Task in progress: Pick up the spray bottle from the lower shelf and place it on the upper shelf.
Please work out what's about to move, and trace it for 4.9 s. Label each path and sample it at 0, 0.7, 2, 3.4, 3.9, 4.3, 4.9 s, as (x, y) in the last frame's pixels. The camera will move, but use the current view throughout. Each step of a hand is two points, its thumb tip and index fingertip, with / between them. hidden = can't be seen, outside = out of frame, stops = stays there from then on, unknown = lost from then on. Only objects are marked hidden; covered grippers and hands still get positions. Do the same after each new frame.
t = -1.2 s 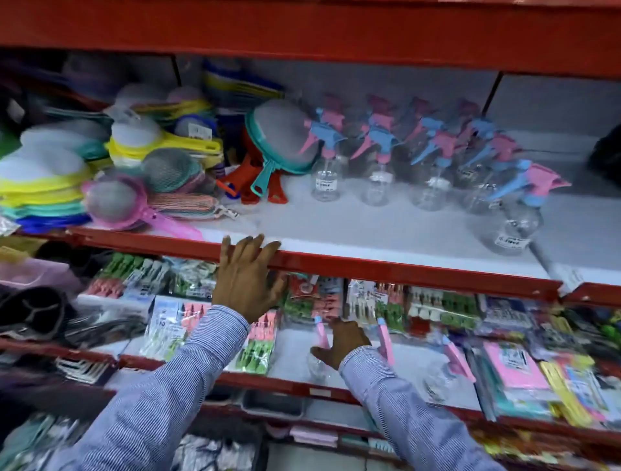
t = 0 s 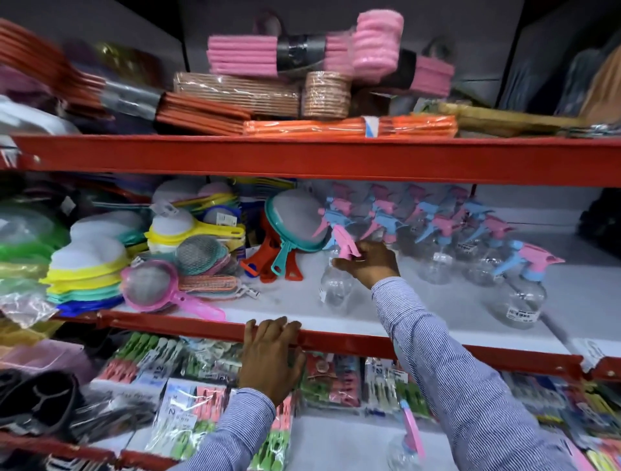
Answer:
clear spray bottle with pink and blue trigger: (406, 443) (406, 443) (422, 435) (396, 274) stops
clear spray bottle with pink and blue trigger: (576, 456) (576, 456) (576, 456) (576, 456) (576, 456) (576, 456) (503, 456)
left hand: (301, 356)/(296, 330) (305, 351)/(298, 328) (355, 362)/(344, 334) (356, 361)/(347, 335) (356, 363)/(347, 335) (397, 369)/(385, 334) (417, 375)/(403, 340)
right hand: (332, 264)/(343, 258) (329, 265)/(350, 243) (409, 436)/(420, 415) (392, 264)/(419, 241) (392, 266)/(422, 240) (496, 356)/(498, 354) (483, 459)/(492, 440)

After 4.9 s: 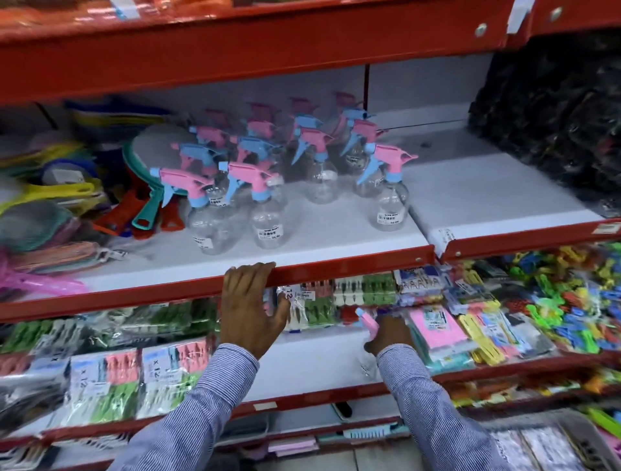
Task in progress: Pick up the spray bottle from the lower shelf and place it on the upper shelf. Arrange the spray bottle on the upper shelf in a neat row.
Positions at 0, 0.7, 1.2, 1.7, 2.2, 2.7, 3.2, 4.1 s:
clear spray bottle with pink and blue trigger: (369, 343) (324, 187) (321, 196) (322, 199) (328, 198) stops
left hand: (284, 297)/(272, 267) (282, 297)/(273, 265) (283, 293)/(272, 264) (295, 270)/(286, 244) (325, 228)/(323, 217) (325, 225)/(315, 211) (259, 237)/(238, 221) (204, 240)/(206, 232)
right hand: (368, 346)/(378, 329) (317, 189)/(339, 179) (314, 191)/(333, 161) (354, 220)/(352, 210) (346, 227)/(348, 209) (347, 225)/(350, 208) (298, 237)/(297, 220) (274, 233)/(263, 225)

